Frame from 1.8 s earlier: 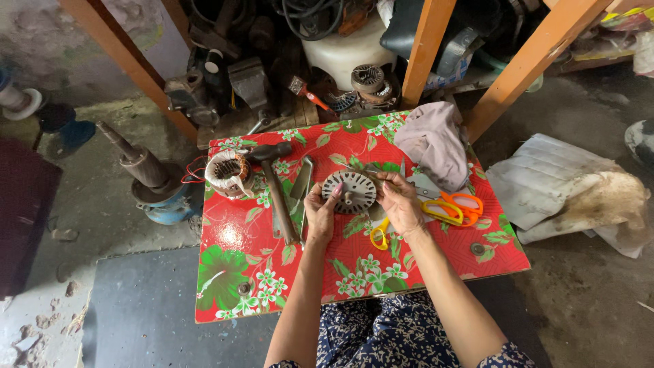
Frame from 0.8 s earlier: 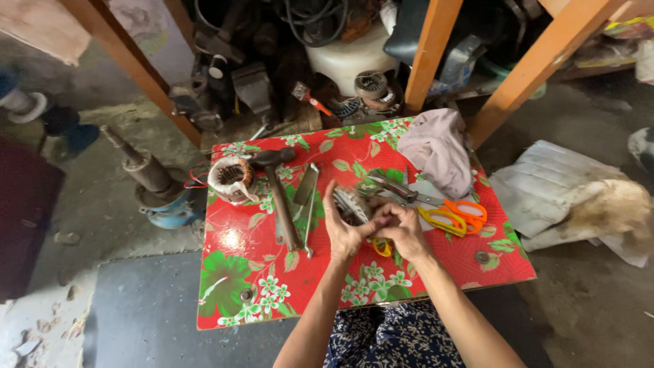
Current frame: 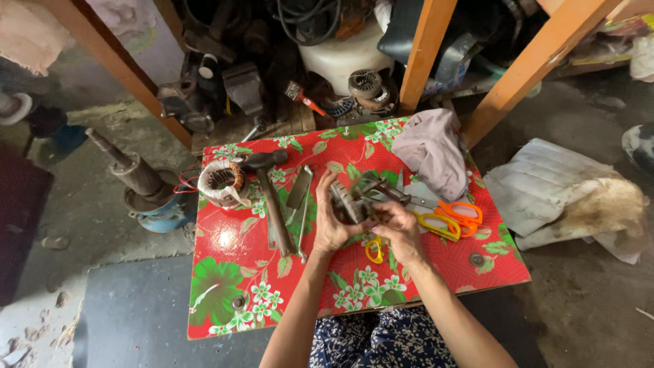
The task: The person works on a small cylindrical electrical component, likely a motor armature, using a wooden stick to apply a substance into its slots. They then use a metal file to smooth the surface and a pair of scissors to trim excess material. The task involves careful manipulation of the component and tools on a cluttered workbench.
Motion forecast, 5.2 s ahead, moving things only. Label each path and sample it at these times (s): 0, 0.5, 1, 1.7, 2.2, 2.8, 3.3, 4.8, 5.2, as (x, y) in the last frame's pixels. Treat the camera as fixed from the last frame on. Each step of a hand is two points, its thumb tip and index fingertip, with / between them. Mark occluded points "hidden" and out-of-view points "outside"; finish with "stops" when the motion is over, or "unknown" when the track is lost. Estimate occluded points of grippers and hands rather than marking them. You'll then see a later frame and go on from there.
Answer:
left hand: (374, 225)/(333, 172) (374, 236)/(335, 175) (370, 231)/(340, 177) (362, 230)/(347, 178) (372, 236)/(344, 179) (362, 231)/(347, 180) (358, 229)/(343, 180) (365, 226)/(343, 179) (368, 223)/(341, 179)
right hand: (375, 226)/(373, 206) (375, 227)/(376, 209) (387, 219)/(381, 204) (389, 202)/(380, 195) (387, 206)/(379, 198) (384, 202)/(374, 197) (380, 206)/(370, 201) (391, 209)/(374, 201) (391, 210)/(374, 200)

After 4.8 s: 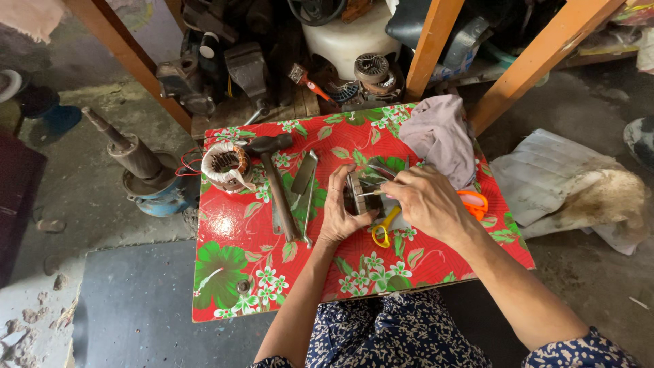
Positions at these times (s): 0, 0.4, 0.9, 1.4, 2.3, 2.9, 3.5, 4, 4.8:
right hand: (402, 196)/(385, 187) (403, 197)/(386, 187) (402, 194)/(388, 189) (393, 185)/(387, 186) (397, 201)/(384, 189) (399, 191)/(386, 185) (388, 179)/(379, 179) (383, 196)/(384, 192) (405, 197)/(388, 185)

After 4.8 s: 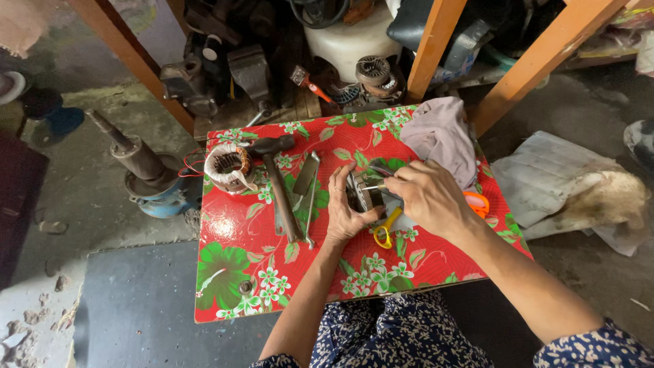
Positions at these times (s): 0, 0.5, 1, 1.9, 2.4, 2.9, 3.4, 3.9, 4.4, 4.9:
round slotted metal motor core: (360, 193) (361, 194) (362, 195) (349, 184) stops
thin metal file: hidden hidden (364, 191) (401, 187) (410, 190) (418, 184) (400, 193) (392, 196) (381, 227) (381, 227)
yellow-handled scissors: (396, 213) (396, 213) (396, 213) (396, 213) (396, 213) (436, 212) (418, 215) (405, 218) (399, 218) (417, 206)
flat steel chisel: (382, 170) (382, 170) (382, 170) (382, 170) (382, 170) (390, 185) (386, 193) (384, 195) (386, 199) (391, 190)
left hand: (380, 210)/(353, 164) (378, 210)/(353, 164) (392, 211)/(351, 163) (367, 194)/(325, 178) (349, 188)/(330, 180) (352, 191)/(339, 179) (353, 191)/(338, 182) (351, 190)/(336, 181) (347, 190)/(333, 178) (349, 185)/(338, 181)
right hand: (407, 197)/(390, 186) (404, 194)/(389, 188) (404, 186)/(393, 185) (390, 190)/(389, 184) (398, 189)/(402, 186) (385, 200)/(392, 190) (379, 201)/(391, 189) (377, 201)/(389, 187) (392, 219)/(403, 204) (419, 205)/(419, 198)

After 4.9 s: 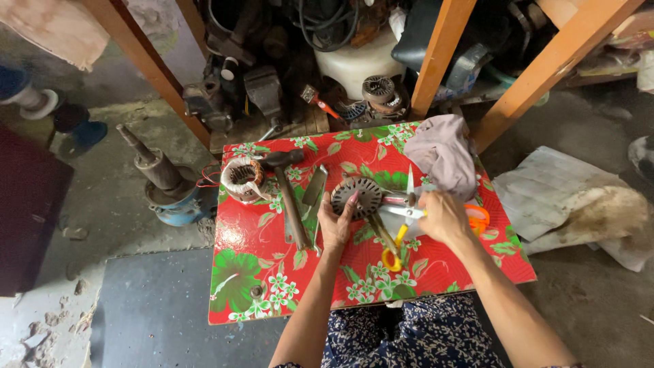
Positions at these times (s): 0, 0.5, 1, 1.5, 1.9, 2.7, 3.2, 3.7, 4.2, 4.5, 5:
yellow-handled scissors: (411, 213) (452, 179) (406, 177) (397, 189) (407, 192) (381, 213) (379, 204) (395, 212) stops
flat steel chisel: (396, 201) (380, 163) stops
right hand: (424, 216)/(424, 210) (453, 189)/(455, 175) (398, 171)/(423, 166) (393, 182)/(400, 189) (394, 187)/(409, 178) (370, 206)/(363, 199) (377, 205)/(378, 204) (389, 214)/(396, 211) (391, 218)/(394, 209) (391, 215)/(394, 202) (386, 207)/(388, 211)

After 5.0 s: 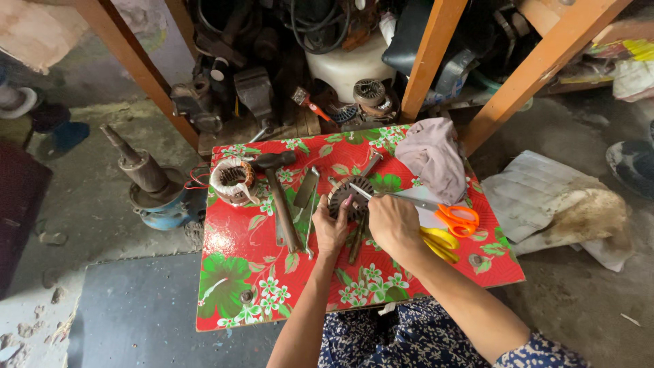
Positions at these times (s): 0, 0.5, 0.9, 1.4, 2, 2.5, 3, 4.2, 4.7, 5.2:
yellow-handled scissors: (391, 215) (393, 211) (392, 203) (386, 209) (390, 236) (401, 219) (401, 214) (382, 195) (379, 197) (374, 198)
left hand: (348, 199)/(342, 198) (358, 200)/(349, 192) (353, 196)/(353, 192) (352, 196)/(352, 190) (355, 198)/(354, 194) (353, 199)/(354, 193) (354, 198)/(354, 193) (371, 200)/(351, 184) (363, 198)/(346, 195) (354, 184)/(343, 186)
right hand: (379, 208)/(381, 212) (378, 204)/(379, 211) (359, 192)/(363, 195) (373, 212)/(363, 192) (400, 246)/(375, 211) (405, 224)/(383, 204) (400, 216)/(381, 204) (386, 192)/(379, 187) (387, 191)/(378, 192) (380, 202)/(375, 193)

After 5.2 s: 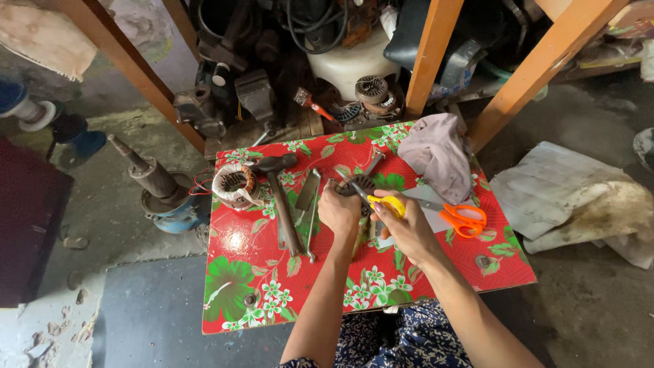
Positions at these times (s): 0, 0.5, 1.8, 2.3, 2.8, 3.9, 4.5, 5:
yellow-handled scissors: (371, 200) (369, 201) (362, 203) (366, 197) (372, 198) (366, 196) (361, 199) (356, 202)
left hand: (353, 185)/(342, 187) (354, 193)/(337, 183) (354, 191)/(338, 188) (357, 191)/(343, 185) (357, 193)/(341, 187) (357, 194)/(338, 198) (349, 194)/(335, 198) (348, 191)/(332, 192)
right hand: (377, 205)/(372, 195) (375, 213)/(371, 201) (360, 213)/(364, 201) (372, 200)/(366, 194) (377, 200)/(368, 190) (373, 218)/(364, 194) (369, 215)/(362, 193) (361, 219)/(362, 194)

